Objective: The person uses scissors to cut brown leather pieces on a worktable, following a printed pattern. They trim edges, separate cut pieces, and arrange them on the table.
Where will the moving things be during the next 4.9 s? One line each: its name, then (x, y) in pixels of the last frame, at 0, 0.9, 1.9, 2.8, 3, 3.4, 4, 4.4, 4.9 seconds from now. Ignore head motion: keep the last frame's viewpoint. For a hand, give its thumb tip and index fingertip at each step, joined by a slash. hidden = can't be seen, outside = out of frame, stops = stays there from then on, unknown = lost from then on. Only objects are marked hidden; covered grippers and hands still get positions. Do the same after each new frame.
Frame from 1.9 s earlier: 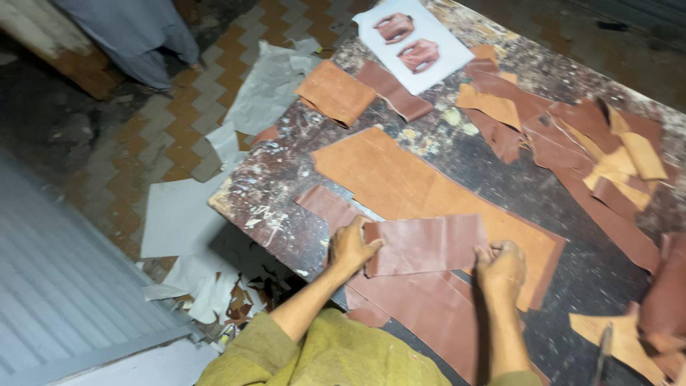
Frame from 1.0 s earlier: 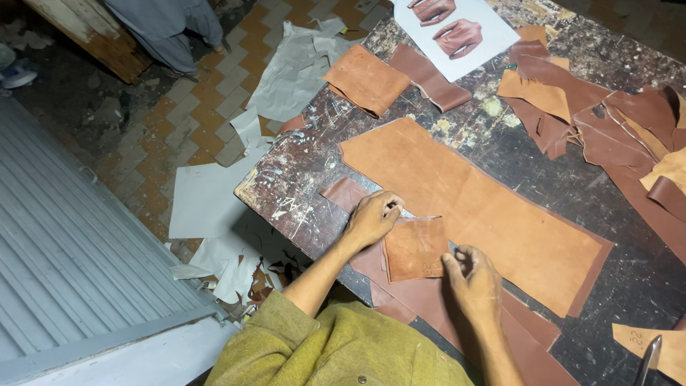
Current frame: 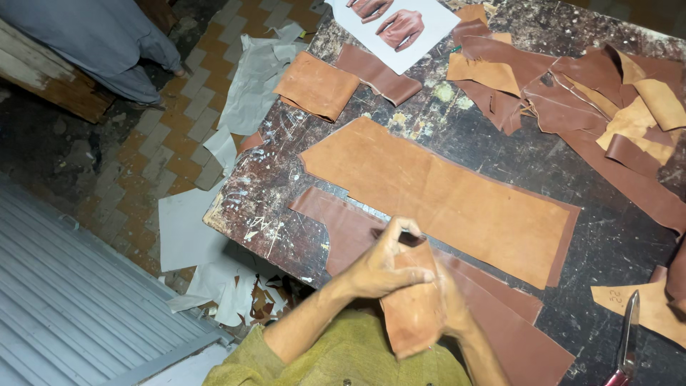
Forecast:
small rectangular brown leather piece: (413, 300) (417, 179) stops
wide tan leather panel with pointed end: (439, 195) (439, 195) (460, 181) (481, 205) stops
long brown leather strip: (429, 255) (429, 255) (429, 255) (408, 246) (409, 251) (415, 252) stops
long leather strip, brown with tan back: (627, 182) (627, 182) (627, 182) (627, 182) (627, 182) (627, 182) (531, 174) (454, 310) (418, 252)
left hand: (426, 276)/(424, 236) (355, 184)/(346, 175) (414, 143)/(409, 113) (317, 206)/(302, 190) (317, 208)/(302, 195) (315, 205)/(301, 187) (434, 262)/(439, 217) (383, 312)/(387, 294) (317, 201)/(311, 197)
right hand: (418, 289)/(417, 258) (555, 227)/(567, 217) (537, 329)/(538, 326) (512, 350)/(534, 342) (547, 340)/(570, 334) (643, 248)/(660, 244) (535, 244)/(531, 233) (515, 290)/(509, 283) (538, 308)/(548, 305)

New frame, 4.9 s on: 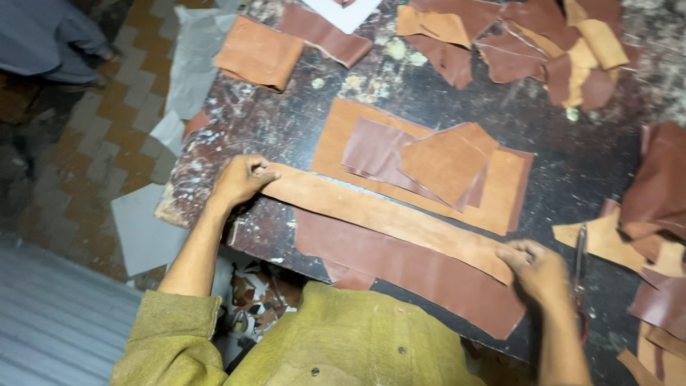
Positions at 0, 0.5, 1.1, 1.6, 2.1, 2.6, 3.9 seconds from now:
wide tan leather panel with pointed end: (434, 166) (434, 166) (434, 166) (434, 166) (430, 160) (357, 146) (391, 200)
long brown leather strip: (387, 219) (391, 220) (426, 169) (396, 160) (396, 160) (292, 134) (332, 239)
long leather strip, brown with tan back: (386, 218) (391, 217) (425, 165) (414, 160) (381, 153) (313, 136) (340, 230)
left hand: (277, 179)/(270, 175) (278, 167)/(273, 160) (278, 109)/(277, 103) (410, 207)/(404, 162) (417, 213)/(399, 163) (407, 211)/(399, 187) (317, 192)/(376, 185)
right hand: (502, 256)/(511, 252) (499, 251)/(509, 254) (574, 204)/(595, 202) (505, 186)/(539, 188) (473, 134)/(478, 145) (416, 150)/(421, 161) (441, 175)/(445, 156)

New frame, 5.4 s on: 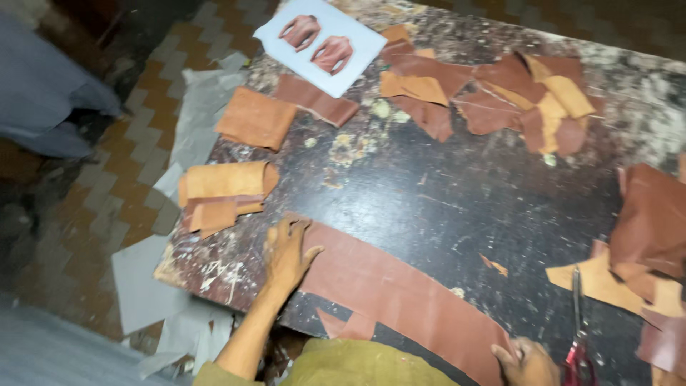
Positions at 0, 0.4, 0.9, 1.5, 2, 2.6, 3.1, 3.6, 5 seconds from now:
curved brown leather panel: (397, 295) (411, 288) (409, 284) (418, 139) (443, 87) stops
large chalk-marked brown leather hide: (648, 225) (648, 225) (599, 223) (516, 266) (517, 263) (517, 263) (533, 263) (557, 292) (509, 130)
red-handled scissors: (579, 332) (579, 332) (579, 332) (579, 332) (588, 358) (609, 317) (629, 326) stops
small pointed brown leather scrap: (348, 325) (348, 325) (348, 325) (348, 325) (374, 304) (359, 304) (195, 341) hidden hidden
left hand: (319, 250)/(306, 224) (323, 250)/(311, 223) (364, 270)/(362, 223) (445, 83)/(456, 68) (386, 325)/(388, 270) (365, 329)/(355, 297) (254, 274)/(245, 261) (453, 224)/(477, 199) (360, 96)/(371, 90)
right hand: (491, 343)/(512, 339) (556, 306)/(588, 305) (557, 243)/(555, 236) outside/(463, 375) (562, 350)/(587, 351) (586, 306)/(600, 303) (444, 330)/(456, 303) (508, 332)/(480, 302) outside

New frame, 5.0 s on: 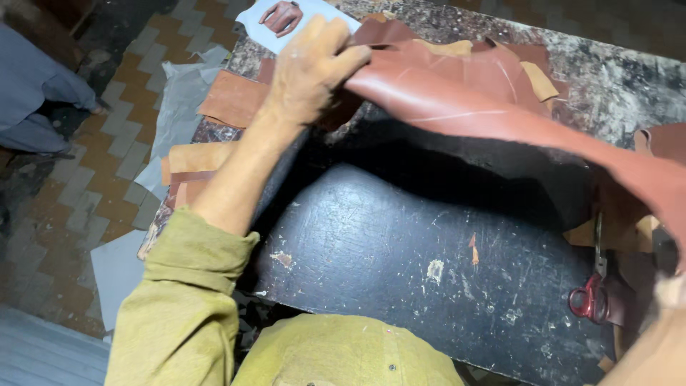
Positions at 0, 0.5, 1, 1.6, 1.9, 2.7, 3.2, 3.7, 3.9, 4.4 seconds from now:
large chalk-marked brown leather hide: (482, 107) (383, 198) (381, 192) (382, 191) (388, 193) (374, 193) (378, 192) (374, 198) (364, 205) (358, 197)
red-handled scissors: (595, 273) (595, 273) (595, 273) (595, 273) (595, 273) (600, 267) (589, 276) (514, 336) (500, 358) (488, 383)
left hand: (342, 71)/(353, 63) (286, 176)/(305, 147) (369, 255)/(364, 218) (370, 284)/(377, 255) (346, 270)/(358, 254) (351, 290)/(356, 271) (383, 298)/(391, 287) (375, 306)/(380, 303) (356, 309)/(352, 308) (405, 317)/(416, 301)
right hand: (663, 226)/(673, 209) (491, 289)/(498, 291) (488, 248)/(497, 248) (490, 222)/(511, 191) (503, 229)/(524, 196) (570, 297)/(589, 289) (571, 302)/(576, 311) (518, 360)/(512, 381) (508, 376)/outside outside

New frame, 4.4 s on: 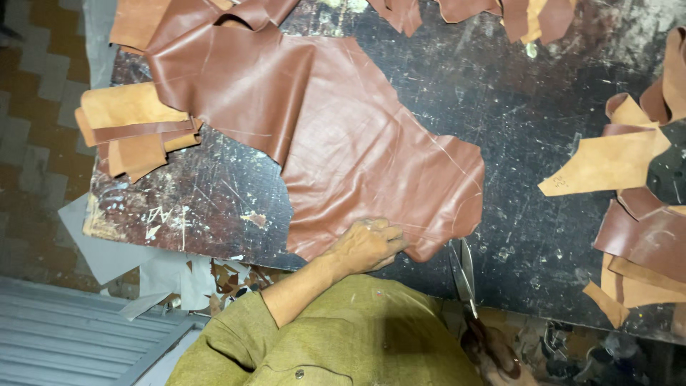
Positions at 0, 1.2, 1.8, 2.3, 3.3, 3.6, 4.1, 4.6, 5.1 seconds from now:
red-handled scissors: (472, 306) (454, 285) (446, 278) (437, 269) (442, 230) (441, 227) (447, 225) (452, 269) (502, 287)
small curved brown leather offcut: hidden (475, 216) (475, 216) (475, 216) (475, 216) (475, 216) (475, 216) (487, 254) (465, 261)
left hand: (392, 262)/(403, 245) (396, 258)/(404, 248) (423, 238)/(438, 222) (446, 220)/(469, 200) (454, 214)/(472, 201) (461, 219)/(471, 199) (446, 207)/(470, 193) (443, 207)/(460, 189) (443, 225)/(446, 193)
right hand: (482, 324)/(474, 331) (445, 302)/(436, 311) (432, 294)/(425, 313) (424, 279)/(412, 300) (430, 241)/(407, 257) (436, 239)/(410, 256) (436, 236)/(411, 247) (444, 272)/(427, 281) (533, 281)/(516, 300)

